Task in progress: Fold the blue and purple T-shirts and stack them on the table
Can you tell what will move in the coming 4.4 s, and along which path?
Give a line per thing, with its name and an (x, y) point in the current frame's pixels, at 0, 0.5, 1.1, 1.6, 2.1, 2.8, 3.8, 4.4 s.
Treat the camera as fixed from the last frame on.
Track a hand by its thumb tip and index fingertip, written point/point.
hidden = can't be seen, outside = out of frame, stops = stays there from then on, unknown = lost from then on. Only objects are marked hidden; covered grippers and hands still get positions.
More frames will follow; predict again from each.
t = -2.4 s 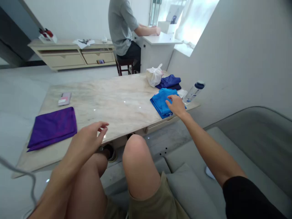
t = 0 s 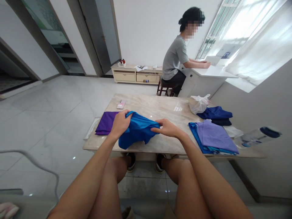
bright blue T-shirt: (138, 130) (152, 127) (150, 125) (151, 127) (151, 128) (150, 130) (151, 131) (152, 132)
left hand: (133, 113)/(133, 116) (147, 126)/(143, 123) (127, 117)/(130, 114) (135, 118)/(132, 122) (136, 119)/(135, 122) (129, 118)/(131, 121) (128, 122)/(130, 125) (128, 125)/(130, 127)
right hand: (151, 130)/(156, 132) (175, 120)/(173, 116) (177, 121)/(174, 118) (183, 121)/(178, 118) (181, 123)/(176, 119) (180, 123)/(174, 121) (178, 125)/(173, 123) (178, 125)/(173, 123)

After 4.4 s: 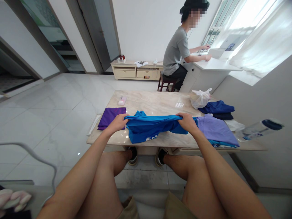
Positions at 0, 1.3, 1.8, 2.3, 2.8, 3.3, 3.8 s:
bright blue T-shirt: (152, 127) (154, 125) (153, 109) (154, 124) (154, 125) (154, 117) (154, 117)
left hand: (129, 120)/(131, 122) (111, 87)/(111, 88) (122, 116)/(127, 111) (126, 144)/(128, 141) (137, 134)/(136, 128) (141, 115)/(139, 110) (140, 118)/(138, 113)
right hand: (178, 119)/(174, 117) (195, 102)/(198, 104) (189, 114)/(185, 112) (185, 144)/(182, 144) (167, 137)/(170, 130) (164, 116)/(167, 111) (165, 118)/(168, 114)

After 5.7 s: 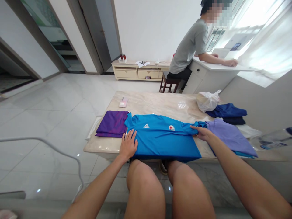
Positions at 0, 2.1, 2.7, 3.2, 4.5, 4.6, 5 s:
bright blue T-shirt: (162, 137) (162, 136) (156, 137) (158, 138) (158, 144) (159, 143) (158, 141)
left hand: (136, 140)/(137, 131) (135, 139)/(135, 131) (136, 139)/(136, 132) (138, 140)/(139, 135) (146, 133)/(150, 127) (145, 132)/(148, 130) (147, 121)/(148, 121)

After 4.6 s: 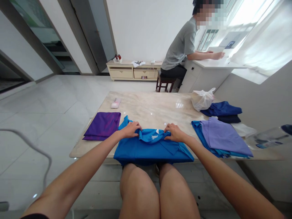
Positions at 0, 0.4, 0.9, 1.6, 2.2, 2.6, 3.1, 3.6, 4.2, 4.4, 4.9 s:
bright blue T-shirt: (151, 146) (150, 144) (150, 138) (150, 136) (151, 136) (151, 136) (151, 136) (151, 137) (156, 138) stops
left hand: (137, 135)/(141, 132) (139, 123)/(140, 123) (143, 135)/(143, 128) (134, 139)/(135, 132) (132, 139)/(134, 131) (130, 138)/(132, 130) (131, 138)/(133, 130) (129, 122)/(122, 121) (149, 127)/(150, 120) (150, 134)/(152, 128) (142, 145)/(144, 136)
right hand: (165, 139)/(164, 134) (164, 128)/(163, 127) (163, 136)/(168, 129) (167, 125)/(168, 129) (159, 132)/(161, 125) (161, 128)/(162, 121) (171, 135)/(171, 127) (173, 138)/(174, 130) (174, 138)/(174, 130) (172, 135)/(170, 129) (167, 143)/(163, 139)

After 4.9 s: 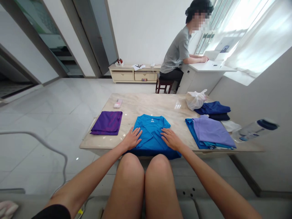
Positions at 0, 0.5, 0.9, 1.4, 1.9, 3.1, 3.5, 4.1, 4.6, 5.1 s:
bright blue T-shirt: (151, 135) (150, 138) (150, 139) (152, 119) (151, 133) (151, 125) stops
left hand: (141, 139)/(143, 132) (137, 125)/(135, 123) (139, 123)/(137, 123) (135, 88)/(134, 88) (132, 145)/(134, 144) (129, 154)/(135, 158) (132, 158)/(135, 159) (133, 160)/(137, 158) (132, 160)/(137, 157) (124, 160)/(130, 159)
right hand: (162, 137)/(159, 134) (165, 128)/(166, 125) (160, 125)/(162, 125) (165, 90)/(165, 90) (175, 142)/(169, 142) (163, 153)/(155, 155) (156, 159)/(152, 156) (157, 159)/(153, 157) (157, 159)/(153, 156) (163, 159)/(159, 157)

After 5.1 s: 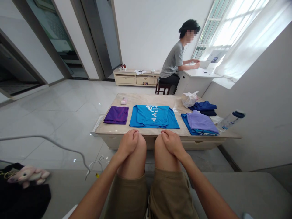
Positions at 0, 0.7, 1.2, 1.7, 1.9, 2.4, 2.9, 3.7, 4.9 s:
bright blue T-shirt: (153, 117) (153, 117) (151, 118) (153, 121) (153, 122) (149, 120) (146, 122) (146, 121) (149, 124)
left hand: (137, 132)/(140, 134) (149, 120)/(150, 122) (170, 119)/(164, 120) (171, 125)/(166, 123) (170, 129)/(168, 127) (159, 123)/(159, 122) (137, 121)/(136, 122) (140, 125)/(137, 125) (147, 130)/(147, 131)
right hand: (164, 133)/(160, 134) (174, 121)/(177, 120) (170, 124)/(170, 124) (173, 120)/(170, 123) (172, 118)/(172, 124) (166, 112)/(167, 113) (144, 108)/(145, 104) (152, 120)/(152, 120) (141, 115)/(145, 115)

